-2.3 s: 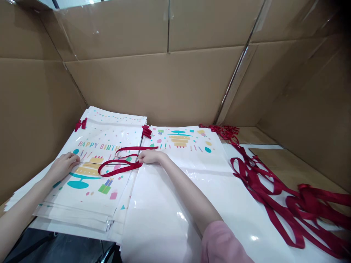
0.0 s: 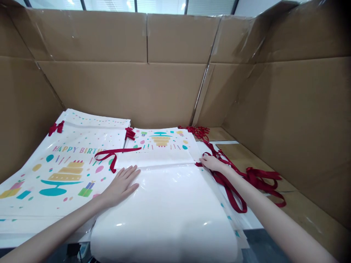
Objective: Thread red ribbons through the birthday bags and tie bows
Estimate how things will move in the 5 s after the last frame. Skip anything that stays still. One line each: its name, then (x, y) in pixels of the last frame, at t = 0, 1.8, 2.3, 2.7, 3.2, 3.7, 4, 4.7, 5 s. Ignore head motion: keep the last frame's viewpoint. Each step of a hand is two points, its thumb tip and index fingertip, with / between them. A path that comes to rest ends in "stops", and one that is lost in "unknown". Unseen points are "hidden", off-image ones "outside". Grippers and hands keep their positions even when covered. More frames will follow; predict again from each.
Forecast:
white birthday gift bag: (163, 205) (167, 202) (165, 208) (162, 213) (162, 213) (162, 213) (162, 213) (162, 213) (159, 211)
red ribbon: (112, 155) hidden hidden hidden (160, 175) (170, 172) (169, 173) (170, 164) (162, 160)
long wire threading needle: hidden hidden hidden hidden (110, 179) (99, 172) (101, 171) (83, 156) (73, 146)

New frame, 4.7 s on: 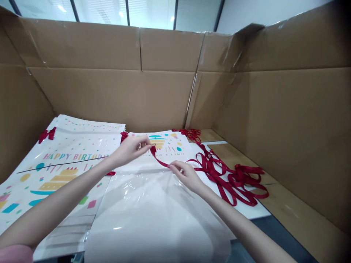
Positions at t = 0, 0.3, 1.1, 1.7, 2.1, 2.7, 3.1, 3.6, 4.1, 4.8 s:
white birthday gift bag: (156, 216) (157, 212) (164, 193) (166, 205) (167, 215) (171, 208) (169, 191) (171, 189) (169, 190) (168, 193)
red ribbon: (166, 165) (159, 161) (135, 151) (109, 153) (100, 146) (88, 158) (92, 154) (98, 155) (97, 156) (101, 159)
long wire threading needle: (82, 161) (72, 151) (61, 154) (25, 164) (19, 167) (37, 158) (42, 157) (50, 155) (48, 156) (57, 157)
left hand: (151, 146)/(148, 150) (129, 123)/(126, 127) (113, 124)/(113, 127) (80, 115)/(80, 117) (78, 116)/(77, 119) (92, 119)/(91, 122) (95, 119)/(94, 122) (100, 120)/(100, 123) (100, 120)/(100, 123) (108, 124)/(107, 126)
right hand: (173, 166)/(172, 171) (195, 182)/(200, 182) (202, 144)/(205, 147) unknown

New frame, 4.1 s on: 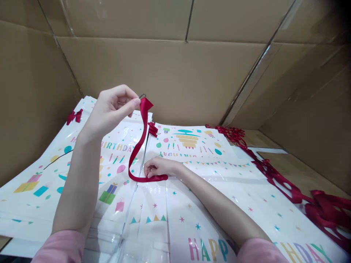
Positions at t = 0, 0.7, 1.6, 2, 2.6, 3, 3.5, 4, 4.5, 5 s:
white birthday gift bag: (225, 216) (229, 224) (234, 224) (229, 223) stops
red ribbon: (133, 156) (138, 160) (163, 182) (160, 183) (159, 179) (160, 182) (160, 180) (161, 180) (157, 178) (157, 178)
long wire threading needle: (71, 151) (83, 153) (130, 148) (129, 150) (129, 152) (122, 153) (115, 154) (125, 156) (122, 155) (122, 164)
left hand: (142, 103)/(139, 107) (152, 109)/(147, 113) (163, 179)/(160, 180) (162, 179)/(158, 179) (165, 176)/(161, 178) (166, 178)/(161, 181) (164, 175)/(159, 179) (172, 176)/(166, 174) (158, 172)/(156, 172) (162, 172)/(158, 176)
right hand: (149, 177)/(147, 177) (154, 179)/(156, 178) (173, 196)/(175, 194) (172, 184)/(169, 187) (170, 191)/(165, 186) (170, 192)/(168, 185) (171, 192)/(169, 176) (170, 192)/(168, 180) stops

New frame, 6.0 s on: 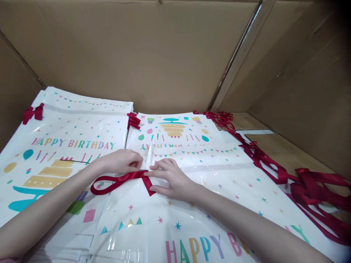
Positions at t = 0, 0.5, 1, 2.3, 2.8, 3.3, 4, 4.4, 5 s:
red ribbon: (125, 178) (140, 175) (140, 175) (144, 174) (146, 179) (146, 180) (148, 182) stops
long wire threading needle: (85, 163) (85, 167) (88, 170) hidden hidden hidden hidden hidden hidden
left hand: (136, 168)/(133, 171) (138, 168)/(138, 172) (137, 166)/(137, 171) (133, 166)/(134, 172) (137, 166)/(138, 172) (134, 169)/(136, 171) (147, 169)/(144, 170) (146, 173)/(144, 173) (144, 167)/(143, 170)
right hand: (150, 190)/(145, 176) (150, 190)/(146, 169) stops

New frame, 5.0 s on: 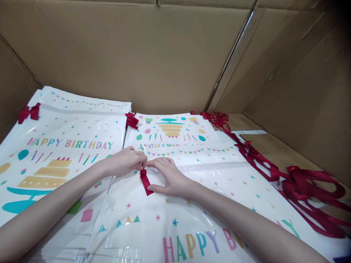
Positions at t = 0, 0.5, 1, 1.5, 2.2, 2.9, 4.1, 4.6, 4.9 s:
white birthday gift bag: (207, 218) (209, 218) (208, 217) (191, 221) (193, 220) (188, 217) (181, 213) stops
red ribbon: (146, 182) (146, 181) (146, 181) (133, 175) (135, 183) (134, 178) hidden hidden hidden
left hand: (142, 166)/(141, 169) (146, 168)/(144, 167) (149, 163)/(145, 166) (142, 152)/(141, 157) (147, 149)/(146, 143) (146, 148)/(148, 144) (140, 148)/(142, 144) stops
right hand: (148, 190)/(145, 168) (148, 190)/(146, 168) (148, 189)/(145, 168) (133, 185)/(134, 165) (134, 182)/(137, 158) (206, 174)/(199, 160) (238, 156)/(239, 159) (237, 158)/(236, 159) (229, 154)/(230, 153)

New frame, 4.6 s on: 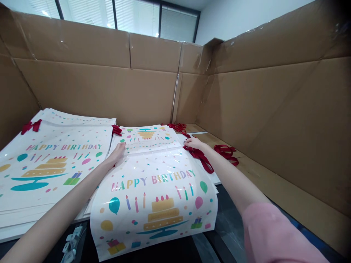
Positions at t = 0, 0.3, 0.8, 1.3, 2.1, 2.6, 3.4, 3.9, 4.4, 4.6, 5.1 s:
white birthday gift bag: (155, 187) (155, 187) (154, 187) (155, 187) (154, 186) (156, 186) (160, 185) (157, 183) (153, 178) stops
long wire threading needle: (184, 146) (183, 146) (184, 145) (184, 145) (226, 126) (195, 131) (149, 138) stops
right hand: (187, 146)/(186, 147) (182, 144)/(182, 143) (185, 136)/(185, 135) (186, 139)/(187, 138) (266, 104)/(265, 106) unknown

